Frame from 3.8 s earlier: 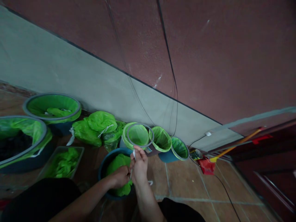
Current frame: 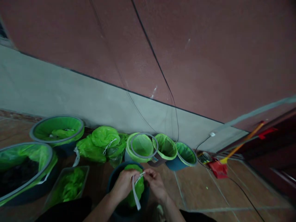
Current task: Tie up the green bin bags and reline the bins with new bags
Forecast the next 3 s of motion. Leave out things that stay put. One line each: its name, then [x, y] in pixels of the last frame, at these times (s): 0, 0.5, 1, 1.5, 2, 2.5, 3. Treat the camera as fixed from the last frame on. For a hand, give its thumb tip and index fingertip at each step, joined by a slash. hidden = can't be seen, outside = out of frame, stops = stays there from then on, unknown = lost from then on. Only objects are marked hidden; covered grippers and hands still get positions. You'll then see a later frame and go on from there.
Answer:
filled green bin bag with white drawstring: [134, 185] [134, 191] [135, 192] [134, 194] [134, 192] [133, 197] [133, 195]
left hand: [141, 176]/[139, 184] [141, 171]/[140, 175] [144, 172]/[139, 181] [143, 175]/[140, 180] [142, 179]/[139, 180] [141, 179]/[147, 179] [142, 176]/[142, 177]
right hand: [142, 174]/[143, 176] [151, 173]/[148, 176] [149, 173]/[150, 182] [148, 168]/[140, 170] [141, 183]/[141, 188] [141, 178]/[138, 178] [142, 178]/[140, 179]

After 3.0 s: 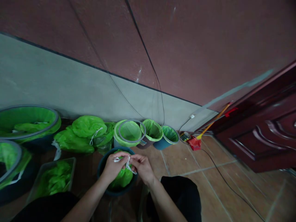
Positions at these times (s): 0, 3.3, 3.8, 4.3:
filled green bin bag with white drawstring: [122, 175] [89, 128] [87, 129] [87, 130]
left hand: [130, 157]/[130, 158] [84, 132]/[79, 126] [90, 136]/[90, 130] [88, 138]/[87, 133]

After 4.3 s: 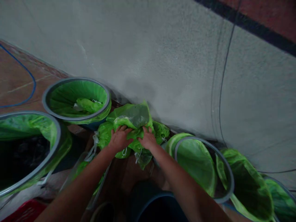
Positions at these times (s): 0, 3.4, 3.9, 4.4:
bunch of spare green bin bags: [86, 176] [87, 185] [82, 185] [75, 185]
left hand: [131, 139]/[131, 130] [94, 188]/[104, 162] unknown

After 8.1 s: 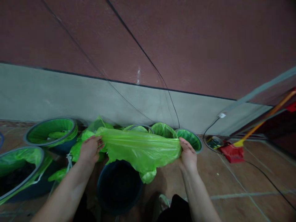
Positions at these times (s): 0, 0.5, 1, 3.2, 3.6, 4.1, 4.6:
empty green bin bag: [139, 151] [137, 148] [143, 157] [143, 171] [150, 186] [151, 185] [162, 164]
left hand: [103, 137]/[98, 137] [107, 134]/[101, 135] [115, 139]/[114, 135] [119, 133]/[118, 136] [143, 153]/[142, 160] [147, 168]/[148, 172] [139, 173]/[143, 173]

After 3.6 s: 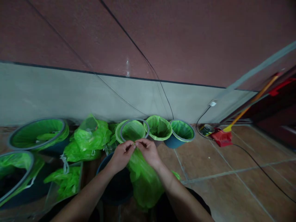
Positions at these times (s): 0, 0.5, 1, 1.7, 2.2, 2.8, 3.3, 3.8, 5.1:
empty green bin bag: [145, 176] [145, 174] [156, 154] [158, 158] [156, 148] [164, 152] [152, 165] [132, 165] [132, 180]
left hand: [137, 146]/[136, 152] [142, 160]/[143, 163] [134, 165]/[138, 164] [127, 156]/[130, 156] [119, 142]/[119, 146] [137, 148]/[139, 149] [131, 167]/[130, 174] unknown
right hand: [135, 143]/[133, 145] [154, 136]/[152, 136] [179, 131]/[178, 132] [209, 134]/[205, 135] [212, 134]/[209, 136] [138, 151]/[134, 145] [108, 193]/[106, 191] [138, 162]/[140, 156] [120, 187]/[120, 160]

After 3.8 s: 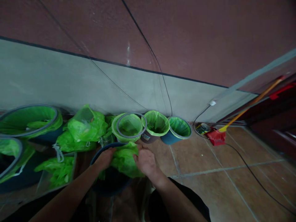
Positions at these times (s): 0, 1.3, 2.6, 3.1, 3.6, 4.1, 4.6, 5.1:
empty green bin bag: [127, 159] [126, 174] [114, 167] [115, 174] [116, 172] [118, 176] [111, 179] [109, 182]
right hand: [133, 156]/[136, 150] [114, 180]/[115, 153] unknown

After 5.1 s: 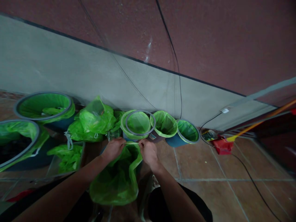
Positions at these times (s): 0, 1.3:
empty green bin bag: [118, 176] [117, 168]
left hand: [124, 144]/[125, 147] [117, 143]/[119, 145]
right hand: [142, 145]/[139, 147] [140, 161]/[141, 152]

